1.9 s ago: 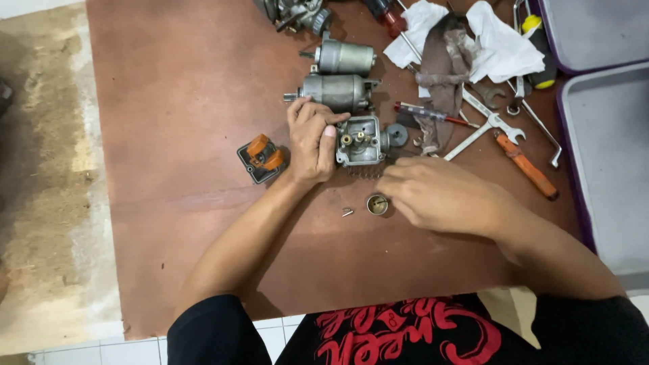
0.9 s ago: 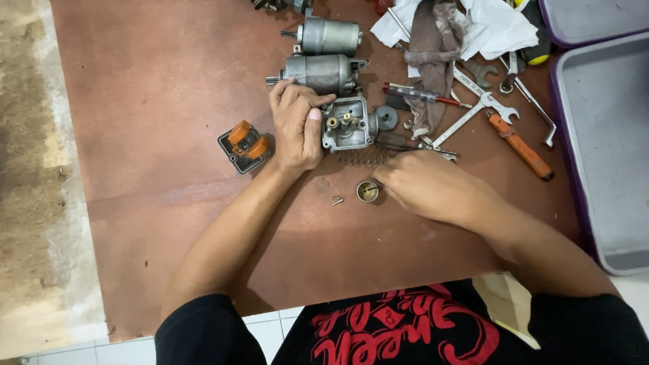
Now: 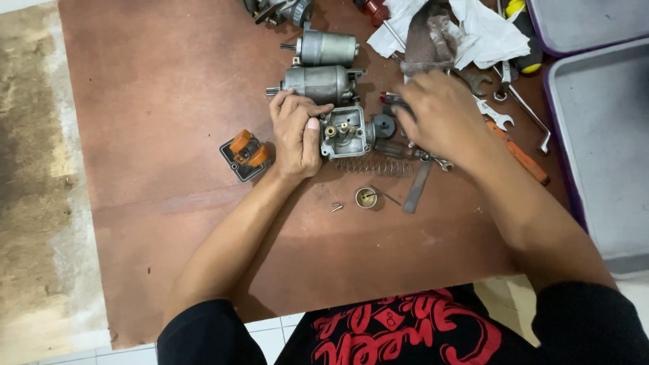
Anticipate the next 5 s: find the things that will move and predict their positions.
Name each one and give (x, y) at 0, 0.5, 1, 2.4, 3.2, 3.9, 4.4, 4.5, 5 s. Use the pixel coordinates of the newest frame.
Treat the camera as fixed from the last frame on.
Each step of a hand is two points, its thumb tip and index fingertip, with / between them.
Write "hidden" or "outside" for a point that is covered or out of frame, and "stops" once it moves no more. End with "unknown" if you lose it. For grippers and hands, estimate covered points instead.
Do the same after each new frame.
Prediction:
red-shafted tester screwdriver: (398, 100) (417, 57) hidden (363, 83) (363, 182) (355, 183) (363, 188) (365, 187) (377, 177)
left hand: (315, 118)/(332, 106) (315, 122)/(330, 111) (315, 123)/(329, 111) (314, 124)/(328, 116) (314, 119)/(328, 109) (320, 137)/(325, 112) (350, 155)/(325, 111) (348, 153)/(325, 112) (345, 150)/(324, 113)
right hand: (400, 108)/(405, 93) (419, 62)/(415, 46) (414, 38)/(404, 53) (350, 113)/(351, 100) (373, 196)/(362, 161) (363, 204)/(349, 161) (370, 201)/(355, 158) (370, 198)/(356, 154) (383, 190)/(364, 153)

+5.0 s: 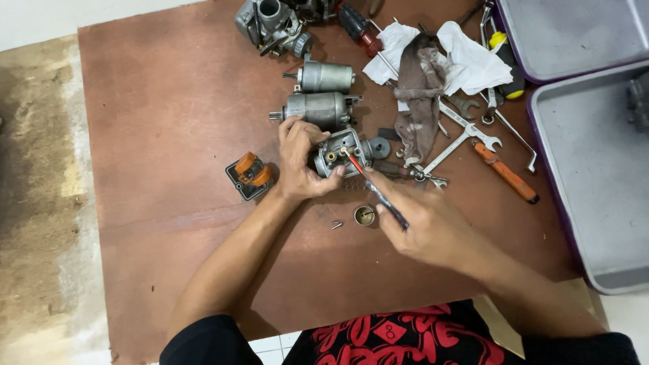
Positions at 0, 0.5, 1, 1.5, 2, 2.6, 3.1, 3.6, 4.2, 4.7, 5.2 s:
open carburetor body: (339, 155) (337, 157) (342, 156) (350, 156) (344, 149) (354, 152) (352, 158) stops
red-shafted tester screwdriver: (376, 190) (391, 168) (403, 147) (386, 152) (384, 149) hidden hidden hidden hidden hidden hidden
left hand: (347, 169)/(326, 137) (343, 169)/(325, 139) (347, 169)/(327, 138) (360, 175)/(329, 138) (357, 167)/(324, 132) (362, 178)/(328, 141) (364, 182)/(328, 148) (365, 182)/(331, 144) (362, 182)/(340, 142) (365, 184)/(348, 143) (366, 185)/(350, 143)
right hand: (383, 205)/(364, 171) (411, 176)/(380, 155) (411, 157)/(402, 137) (389, 163)/(386, 147) (374, 152)/(373, 150) (388, 132)/(374, 119) (375, 148)/(357, 134) (376, 151)/(353, 139) (372, 150)/(352, 139) (380, 146)/(353, 136) (364, 149)/(361, 140)

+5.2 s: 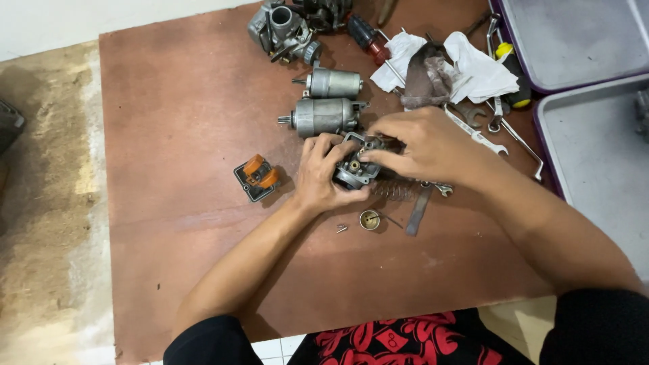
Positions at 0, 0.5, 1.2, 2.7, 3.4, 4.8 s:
open carburetor body: (356, 162) (356, 161) (357, 162) (358, 163) (353, 185) (360, 155)
red-shafted tester screwdriver: hidden (393, 147) hidden (384, 150) hidden (441, 131)
right hand: (373, 150)/(370, 141) (368, 150)/(367, 149) (370, 156)/(363, 143) (373, 153)/(360, 150) (295, 159)/(292, 161) (429, 143)/(427, 130)

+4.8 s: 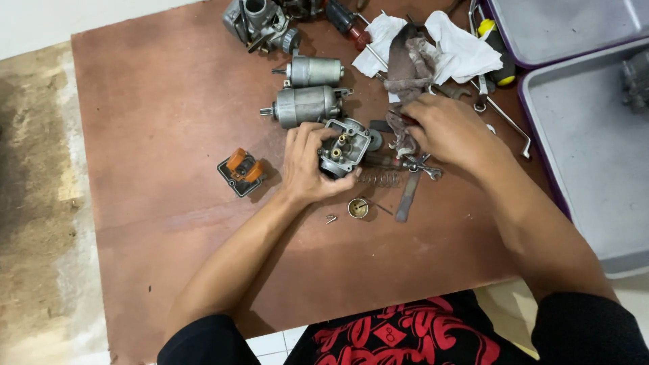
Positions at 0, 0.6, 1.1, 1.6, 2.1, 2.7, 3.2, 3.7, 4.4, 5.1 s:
small silver open-end wrench: (424, 167) (412, 157) (403, 149) (405, 149) (408, 161) (374, 149) (369, 152) (368, 162) (369, 165) (385, 150)
right hand: (415, 131)/(413, 118) (416, 161)/(422, 165) (411, 161)/(425, 157) (409, 161)/(426, 154) (407, 159)/(407, 159) (379, 143)/(374, 149) (369, 151)/(361, 150) (365, 155)/(358, 152) (362, 156)/(357, 153) (390, 155)/(385, 142)

